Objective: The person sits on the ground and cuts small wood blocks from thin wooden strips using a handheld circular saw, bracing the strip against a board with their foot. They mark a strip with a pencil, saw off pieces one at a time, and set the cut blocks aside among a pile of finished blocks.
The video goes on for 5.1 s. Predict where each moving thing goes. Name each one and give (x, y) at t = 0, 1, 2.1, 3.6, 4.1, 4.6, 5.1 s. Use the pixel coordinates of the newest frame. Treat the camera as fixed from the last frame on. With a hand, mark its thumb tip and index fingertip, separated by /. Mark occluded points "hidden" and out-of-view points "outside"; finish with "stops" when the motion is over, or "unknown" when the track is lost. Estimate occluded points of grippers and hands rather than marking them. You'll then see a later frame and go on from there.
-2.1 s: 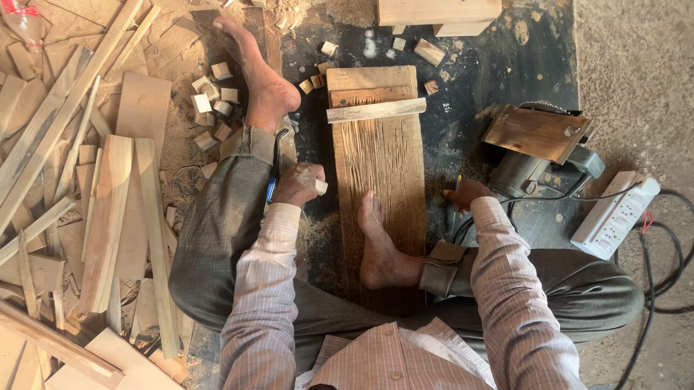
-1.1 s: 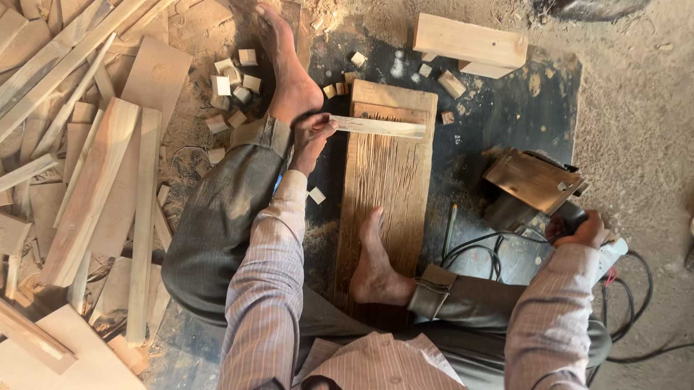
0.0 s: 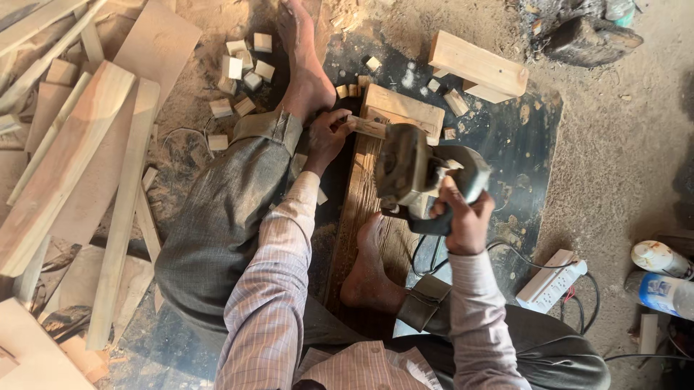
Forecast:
handheld circular saw: (425, 177) (396, 163) (397, 161) (398, 149) (398, 143) (401, 135) (478, 177)
thin wooden strip: (371, 129) (364, 122) (363, 122) (364, 119) (363, 120) (378, 126) (392, 132)
left hand: (355, 122)/(350, 109) (363, 118)/(357, 107) (361, 118)/(357, 106) (363, 116)/(358, 104) (362, 116)/(358, 104) (353, 119)/(351, 105) (336, 128)/(331, 113)
right hand: (447, 182)/(447, 179) (407, 171)/(411, 173) (406, 173)/(411, 177) (409, 161)/(411, 164) (409, 153)/(412, 158) (406, 143)/(411, 149) (513, 192)/(507, 188)

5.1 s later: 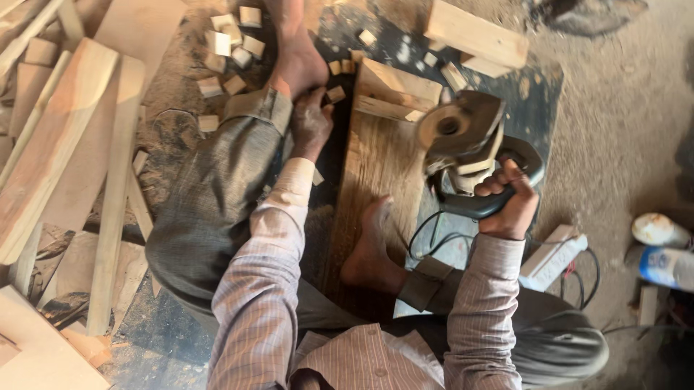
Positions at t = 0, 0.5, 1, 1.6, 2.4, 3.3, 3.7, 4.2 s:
handheld circular saw: (477, 152) (499, 190) (506, 200) (516, 201) (511, 202) (527, 195) stops
small pale wood block: (318, 177) (343, 147) (375, 109) (380, 101) (382, 100) (373, 102) stops
left hand: (331, 107)/(325, 92) (317, 166)/(318, 161) (358, 116)/(361, 100) (357, 110)/(367, 89) (356, 108)/(364, 85) (358, 100)/(362, 93) (361, 100)/(362, 91) (358, 119)/(354, 109)
right hand: (512, 165)/(506, 162) (537, 196)/(537, 203) (552, 204)/(548, 208) (562, 206)/(553, 204) (567, 216)/(538, 208) (449, 151)/(455, 139) (364, 120)/(375, 92) (368, 119)/(376, 96)

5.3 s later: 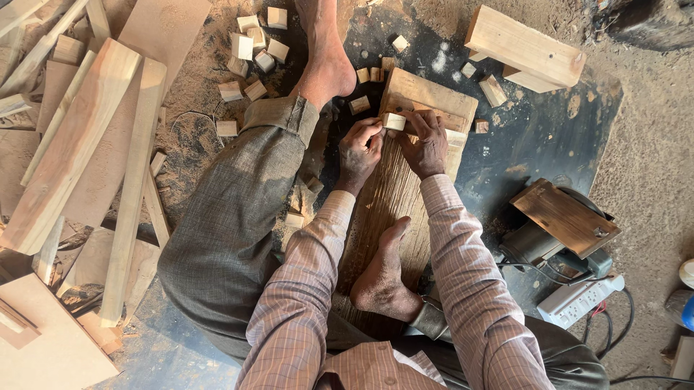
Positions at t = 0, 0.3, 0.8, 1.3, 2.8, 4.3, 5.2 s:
pencil: hidden hidden hidden hidden (456, 243) (433, 182) (451, 236)
small pale wood block: (395, 121) (393, 121) (394, 120) (391, 121) hidden hidden (391, 204)
left hand: (379, 130)/(380, 122) (380, 137)/(378, 122) (378, 135)/(380, 121) (375, 138)/(380, 117) (383, 124)/(398, 118) (381, 127)/(394, 118) (371, 146)/(385, 127)
right hand: (387, 131)/(399, 111) (387, 131)/(400, 108) (387, 130)/(399, 108) (385, 131)/(399, 109) (444, 235)/(464, 241) (417, 175)/(412, 172) (558, 231)/(552, 238)

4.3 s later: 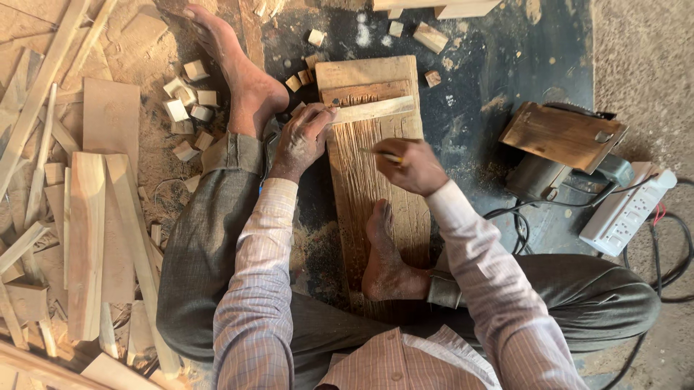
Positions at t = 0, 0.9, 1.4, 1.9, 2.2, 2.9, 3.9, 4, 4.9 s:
handheld circular saw: (561, 152) (561, 152) (566, 146) (562, 138) (557, 139) (550, 138) (475, 148) (440, 154) (358, 150)
thin wooden strip: (372, 109) (369, 108) (355, 110) (348, 110) (347, 113) (347, 113) (341, 114) (342, 115) (294, 128)
pencil: (390, 158) (451, 197) (451, 197) (451, 197) (451, 197) (451, 197) hidden hidden hidden
small wood block: (298, 109) (298, 109) hidden hidden hidden (186, 101) hidden hidden hidden
left hand: (328, 124)/(333, 111) (332, 144)/(335, 122) (316, 122)/(311, 101) (299, 116)/(297, 103) (309, 119)/(289, 99) (212, 114)/(183, 103) (316, 106)/(311, 98) (316, 108)/(310, 102) (350, 182)/(342, 172)
right hand: (380, 155)/(376, 154) (558, 152)/(555, 162) (639, 146)/(605, 146) (633, 138)/(625, 140) (623, 140)/(619, 142) (614, 132)/(608, 131) (507, 144)/(506, 142) (468, 154)/(469, 147) (374, 149)/(377, 135)

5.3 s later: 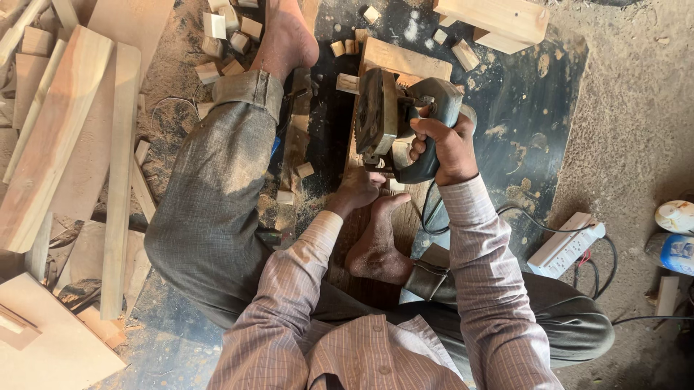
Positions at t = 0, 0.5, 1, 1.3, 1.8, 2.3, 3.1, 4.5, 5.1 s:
handheld circular saw: (403, 121) (393, 130) (393, 125) (392, 126) (391, 125) (391, 123) (391, 120) (391, 111) (390, 102)
left hand: (373, 184)/(387, 178) (352, 70)/(345, 62) (358, 72)/(355, 66) stops
right hand: (418, 124)/(423, 114) (403, 141)/(409, 137) (407, 133)/(412, 134) (407, 137)/(411, 137) (408, 135)/(414, 137) (408, 136)/(414, 139) (407, 135)/(414, 136) (409, 126)/(413, 127) (407, 115)/(411, 119)

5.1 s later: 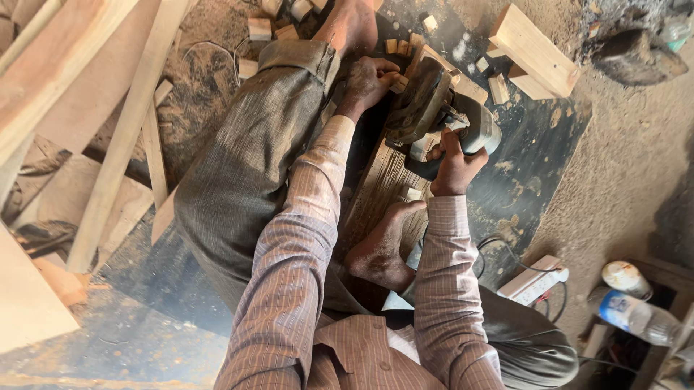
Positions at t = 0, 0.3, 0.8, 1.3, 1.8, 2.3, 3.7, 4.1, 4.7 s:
handheld circular saw: (437, 114) (442, 110) (471, 125) (530, 203) (508, 211) (521, 216) (527, 220) stops
thin wooden strip: (399, 83) (405, 88) (416, 96) (427, 104) (427, 104) (432, 108) (427, 111) stops
small pale wood block: (413, 195) (413, 195) (413, 195) (408, 194) (404, 193) (422, 109) (415, 100) stops
small wood block: hidden (398, 85) (372, 79) stops
left hand: (404, 72)/(401, 65) (401, 74)/(401, 67) (369, 70)/(365, 64) (406, 179)/(406, 173) (391, 194)/(398, 184) (405, 112)/(421, 100) (400, 108)/(410, 87) (395, 113)/(396, 97) (394, 110)/(396, 103)
right hand: (449, 131)/(451, 135) (451, 126)/(454, 130) (488, 134)/(499, 131) (560, 218)/(552, 222) (541, 226)/(535, 231) (554, 230)/(547, 225) (513, 171)/(521, 158) (409, 117)/(424, 88) (405, 117)/(415, 95)

